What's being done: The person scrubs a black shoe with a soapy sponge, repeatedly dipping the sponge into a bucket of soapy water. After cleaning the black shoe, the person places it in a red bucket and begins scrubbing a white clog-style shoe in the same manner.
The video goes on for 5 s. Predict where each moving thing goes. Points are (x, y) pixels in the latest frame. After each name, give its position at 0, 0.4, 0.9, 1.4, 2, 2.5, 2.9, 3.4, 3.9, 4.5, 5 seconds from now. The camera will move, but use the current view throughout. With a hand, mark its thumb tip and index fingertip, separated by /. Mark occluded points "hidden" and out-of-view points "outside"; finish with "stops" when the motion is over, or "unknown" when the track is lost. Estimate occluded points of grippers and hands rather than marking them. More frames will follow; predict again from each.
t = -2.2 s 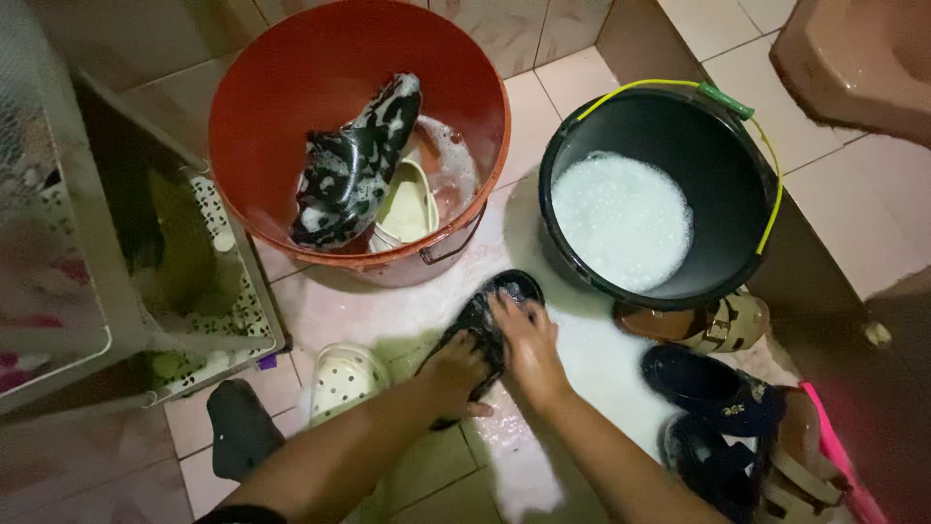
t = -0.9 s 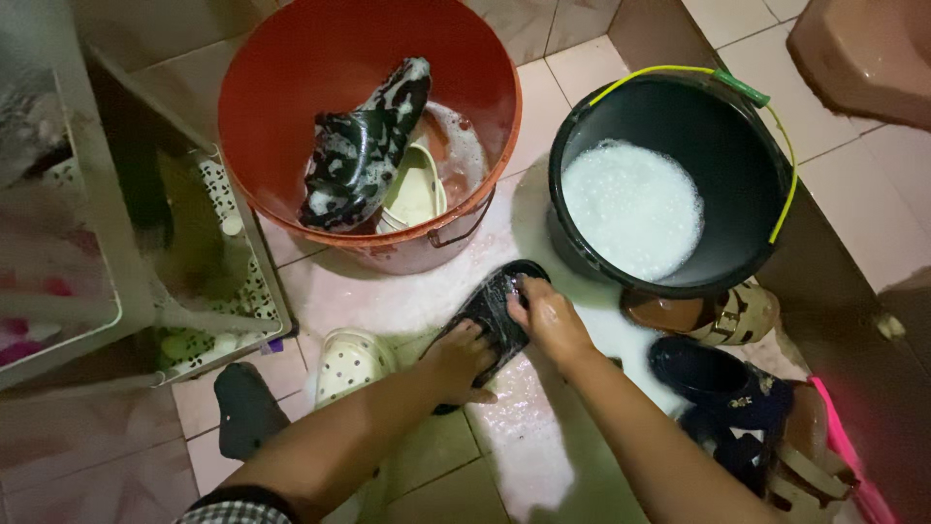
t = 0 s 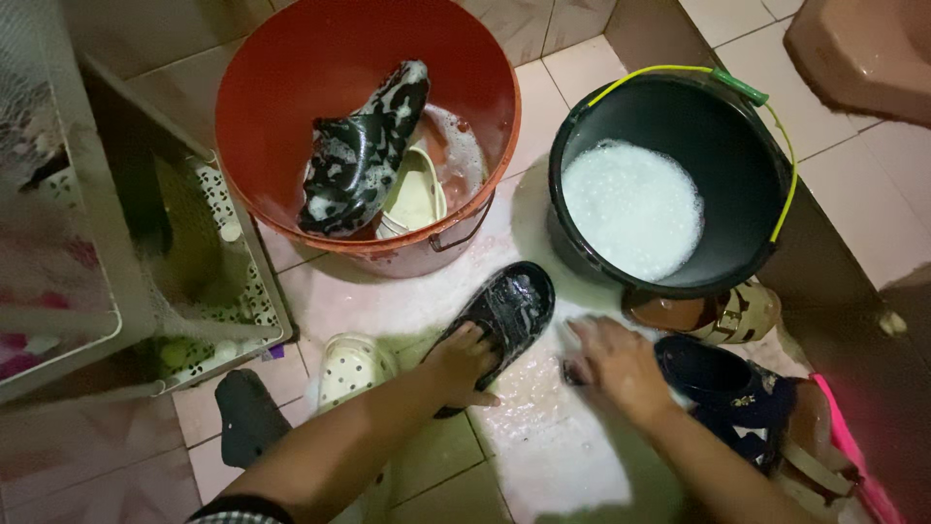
small scrub brush: (577, 370) (523, 346) (504, 329) (498, 291) (506, 288) (505, 304) (510, 297) (647, 181) hidden hidden hidden
left hand: (495, 409)/(491, 353) (498, 410)/(492, 351) (493, 417)/(494, 362) (487, 410)/(484, 354) (490, 412)/(489, 353) (487, 410)/(482, 356) (488, 404)/(484, 351) (463, 408)/(485, 353) (436, 428)/(462, 374) (469, 327)/(495, 304) (501, 328)/(522, 305)
right hand: (572, 366)/(564, 327) (519, 352)/(512, 321) (507, 346)/(483, 315) (496, 305)/(485, 273) (508, 298)/(501, 267) (510, 330)/(490, 298) (517, 312)/(513, 302) (648, 206)/(639, 171) (614, 240)/(615, 244) (605, 233)/(609, 236) (610, 219)/(614, 222)

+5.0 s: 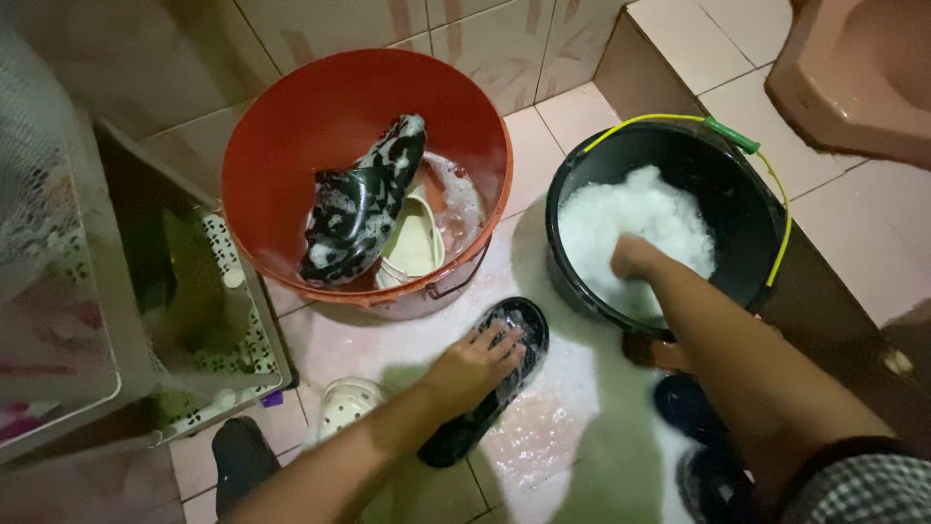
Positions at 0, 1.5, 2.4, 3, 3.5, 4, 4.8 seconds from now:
small scrub brush: hidden (563, 406) (569, 409) (551, 406) (561, 382) (593, 422) (624, 257)
left hand: (498, 372)/(519, 348) (497, 403)/(521, 353) (501, 404)/(543, 359) (495, 403)/(529, 349) (487, 403)/(523, 350) (504, 403)/(516, 319) (466, 419)/(434, 363)
right hand: (603, 256)/(607, 259) (563, 440)/(540, 389) (579, 429)/(550, 405) (553, 414)/(529, 390) (572, 400)/(539, 377) (608, 436)/(586, 417) (595, 240)/(578, 248)

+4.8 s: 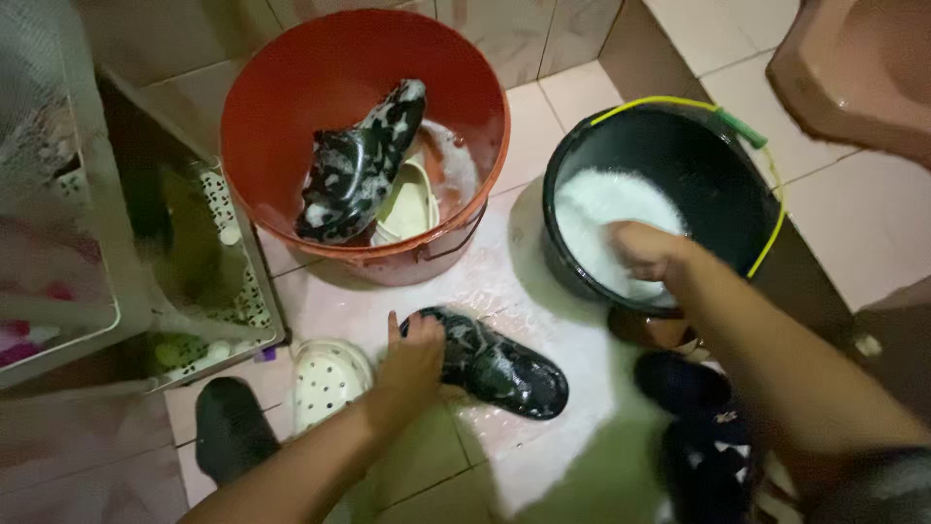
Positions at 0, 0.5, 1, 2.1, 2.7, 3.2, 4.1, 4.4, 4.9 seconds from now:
black slide sandal: (486, 364) (479, 368) (479, 371) (487, 364) (486, 358) (481, 365) (481, 370) (482, 365) (480, 343)
small scrub brush: (617, 242) (498, 380) (532, 405) (523, 384) (508, 356) (521, 374) (546, 411) (598, 365) (524, 313)
left hand: (456, 389)/(428, 336) (446, 386)/(460, 345) (446, 388)/(468, 343) (448, 374)/(470, 328) (453, 369)/(480, 324) (435, 378)/(469, 331) (425, 384)/(462, 318) (438, 328)/(401, 306) (450, 375)/(460, 320)
right hand: (590, 224)/(574, 232) (483, 401)/(472, 378) (532, 427)/(503, 402) (538, 410)/(508, 377) (517, 375)/(490, 350) (484, 396)/(484, 382) (546, 434)/(530, 408) (599, 371)/(599, 359) (522, 328)/(521, 297)

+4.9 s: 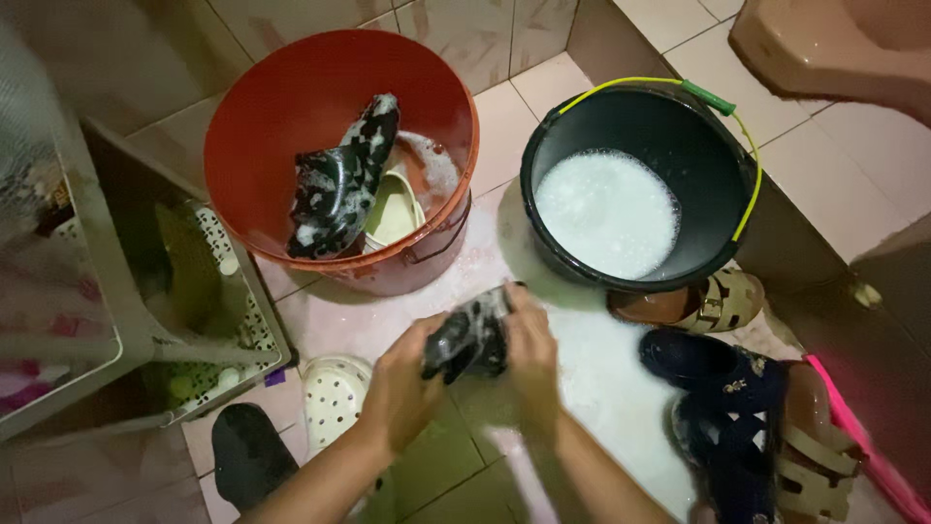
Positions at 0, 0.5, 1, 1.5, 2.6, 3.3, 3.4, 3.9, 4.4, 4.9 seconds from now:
black slide sandal: (468, 338) (454, 336) (456, 334) (444, 321) (462, 351) (422, 352) (426, 355) (459, 325) (446, 344) (442, 351)
small scrub brush: (514, 303) (465, 321) (502, 287) (491, 270) (480, 299) (450, 348) (479, 367) (538, 307) (450, 310) (454, 329)
left hand: (442, 373)/(445, 317) (419, 377)/(427, 327) (418, 377)/(421, 325) (401, 348)/(400, 302) (447, 349)/(457, 313) (402, 350)/(409, 315) (397, 346)/(402, 313) (411, 360)/(404, 299) (409, 397)/(407, 332) (400, 398)/(403, 344)
right hand: (514, 318)/(510, 287) (478, 328)/(451, 313) (503, 295)/(491, 282) (507, 285)/(495, 255) (493, 314)/(468, 274) (453, 375)/(438, 351) (474, 370)/(468, 344) (531, 320)/(530, 297) (472, 314)/(454, 314) (468, 344)/(456, 326)

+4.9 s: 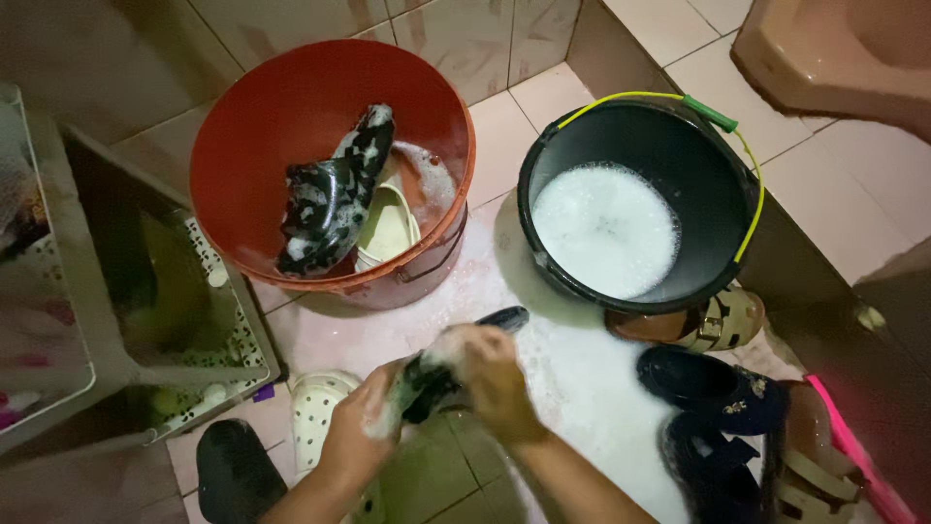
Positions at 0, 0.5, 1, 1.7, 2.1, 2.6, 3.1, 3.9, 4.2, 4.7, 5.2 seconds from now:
black slide sandal: (441, 371) (453, 348) (446, 371) (439, 354) (436, 354) (446, 368) (435, 365) (458, 377) (437, 351) (437, 389) (428, 389)
small scrub brush: (454, 349) (502, 340) (484, 319) (498, 325) (487, 317) (536, 327) (610, 201) (431, 351) (415, 349) (477, 342) (495, 355)
left hand: (397, 418)/(402, 363) (392, 358)/(396, 347) (440, 400)/(408, 331) (402, 413)/(390, 361) (412, 418)/(394, 371) (347, 414)/(368, 363) (385, 367)/(368, 333) (461, 363)/(453, 308) (440, 369)/(442, 325) (408, 396)/(413, 339) (387, 403)/(410, 346)
right hand: (467, 365)/(456, 346) (512, 342)/(503, 325) (494, 337)/(468, 306) (499, 346)/(485, 323) (491, 327)/(481, 309) (550, 325)/(544, 318) (608, 197)/(597, 201) (473, 329)/(450, 317) (454, 348)/(423, 327) (478, 354)/(470, 321) (488, 355)/(490, 323)

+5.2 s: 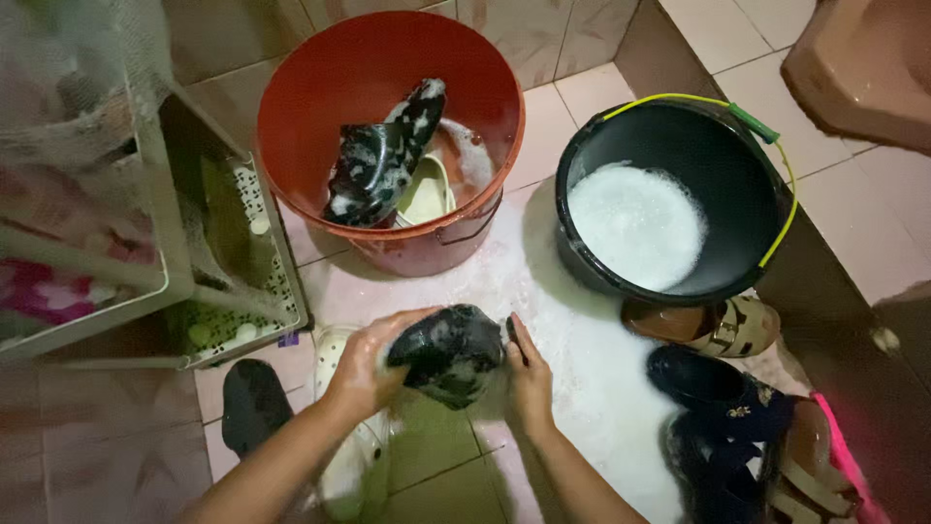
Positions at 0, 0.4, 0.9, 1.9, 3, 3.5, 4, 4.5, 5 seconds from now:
black slide sandal: (448, 354) (434, 372) (446, 354) (468, 326) (446, 343) (469, 364) (478, 339) (482, 350) (472, 338)
small scrub brush: (511, 333) (491, 336) (615, 175) (504, 279) (504, 331) (542, 337) (511, 369) (530, 401) (490, 356)
left hand: (408, 362)/(435, 311) (391, 382)/(412, 339) (433, 402)/(421, 321) (471, 365)/(467, 324) (422, 390)/(425, 325) (391, 392)/(409, 377) (429, 361)/(467, 295) (436, 358)/(470, 305) (449, 324)/(467, 304)
right hand: (504, 333)/(508, 303) (493, 350)/(489, 318) (624, 186)/(618, 162) (516, 307)/(498, 278) (511, 339)/(497, 312) (555, 339)/(547, 320) (520, 400)/(498, 368) (537, 414)/(510, 388) (490, 373)/(476, 362)

